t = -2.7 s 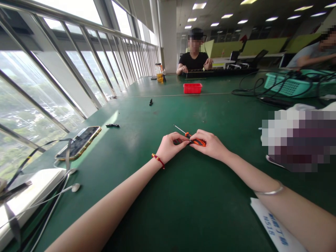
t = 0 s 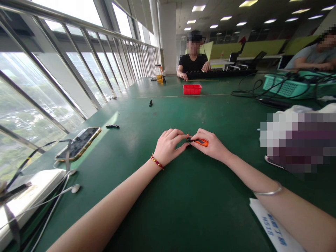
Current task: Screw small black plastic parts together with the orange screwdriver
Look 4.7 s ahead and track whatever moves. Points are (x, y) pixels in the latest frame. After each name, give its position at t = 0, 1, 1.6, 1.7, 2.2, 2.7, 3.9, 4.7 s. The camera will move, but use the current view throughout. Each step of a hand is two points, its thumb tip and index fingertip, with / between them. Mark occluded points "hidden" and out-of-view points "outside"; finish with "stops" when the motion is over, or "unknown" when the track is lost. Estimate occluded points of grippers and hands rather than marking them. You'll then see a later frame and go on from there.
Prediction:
orange and black screwdriver: (192, 139) (198, 136) (197, 136) (197, 136) (197, 136) (201, 129) (208, 128) (204, 126)
small black plastic assembly: (189, 141) (153, 136) (113, 142) (113, 143) (114, 143) (123, 143) (188, 148) (188, 148)
left hand: (188, 143)/(189, 138) (155, 141)/(155, 140) (111, 140)/(107, 140) (111, 142)/(107, 142) (114, 144)/(110, 143) (127, 143)/(125, 143) (189, 151)/(189, 149) (189, 151)/(190, 150)
right hand: (192, 144)/(191, 143) (198, 141)/(196, 141) (198, 141)/(196, 141) (198, 141)/(197, 141) (198, 142)/(196, 141) (200, 138)/(197, 130) (206, 120)/(213, 123) (200, 114)/(206, 112)

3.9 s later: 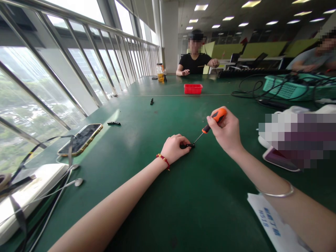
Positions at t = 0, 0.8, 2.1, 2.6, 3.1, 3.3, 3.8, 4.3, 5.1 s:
right hand: (207, 118)/(214, 121) (201, 112)/(207, 110) (205, 117)/(206, 115) (205, 113)/(209, 121) (203, 113)/(207, 122) (202, 115)/(206, 122) (201, 111)/(207, 122) (204, 114)/(203, 116) (203, 111)/(206, 120)

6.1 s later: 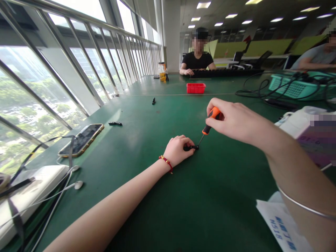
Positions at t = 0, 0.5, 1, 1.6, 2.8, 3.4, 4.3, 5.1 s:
orange and black screwdriver: (208, 127) (213, 130) (209, 127) (209, 129) (207, 125) (207, 122) (201, 125) (199, 128)
right hand: (207, 119)/(210, 119) (208, 114)/(213, 123) (208, 117)/(209, 112) (204, 115)/(210, 123) (206, 117)/(208, 114) (205, 107)/(212, 116) (199, 112)/(204, 119) (194, 115)/(200, 120)

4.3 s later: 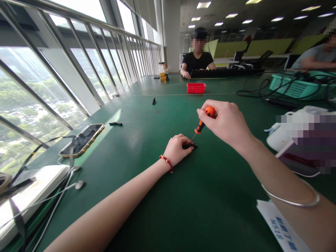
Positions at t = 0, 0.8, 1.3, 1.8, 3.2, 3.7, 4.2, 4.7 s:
right hand: (199, 112)/(204, 119) (194, 115)/(200, 120) (196, 111)/(201, 117) (198, 115)/(198, 112) (194, 114)/(200, 119) (196, 120)/(196, 114) (196, 120)/(194, 114) (190, 119)/(196, 118)

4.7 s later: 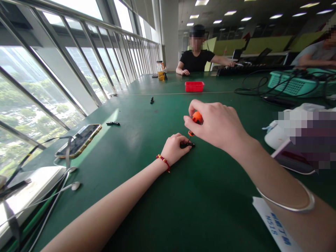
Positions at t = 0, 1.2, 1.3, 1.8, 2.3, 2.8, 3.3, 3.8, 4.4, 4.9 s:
orange and black screwdriver: (193, 127) (195, 125) (195, 126) (195, 125) (195, 128) (195, 127) (197, 126) (193, 136) stops
right hand: (186, 118)/(192, 117) (188, 114)/(195, 115) (191, 114)/(196, 114) (192, 115)/(193, 109) (188, 115)/(194, 117) (190, 116)/(196, 122) (201, 128)/(195, 125) (195, 144)/(192, 142) (194, 146)/(193, 144) (194, 146)/(193, 144)

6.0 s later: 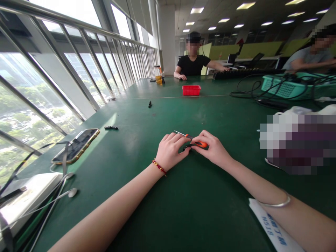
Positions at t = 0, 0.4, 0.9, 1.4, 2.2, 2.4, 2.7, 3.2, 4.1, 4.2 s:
orange and black screwdriver: (191, 139) (197, 134) (200, 134) (198, 135) (198, 135) (197, 136) (198, 136) (201, 131) (200, 129) (200, 129)
small black plastic assembly: (188, 146) (189, 153) (167, 145) (105, 147) (105, 149) (105, 149) (105, 149) (157, 148) (181, 149) (181, 149)
left hand: (189, 146)/(190, 142) (188, 154)/(188, 154) (166, 150)/(168, 150) (105, 148)/(102, 147) (104, 148)/(100, 150) (104, 149)/(100, 150) (104, 148)/(100, 149) (160, 149)/(159, 149) (184, 151)/(186, 150) (184, 151)/(186, 150)
right hand: (193, 146)/(192, 145) (200, 138)/(196, 138) (203, 135)/(198, 138) (202, 136)/(196, 139) (201, 137)/(196, 141) (200, 137)/(195, 141) (200, 138)/(196, 141) (201, 139)/(199, 133) (197, 114)/(204, 121) (197, 115)/(204, 122)

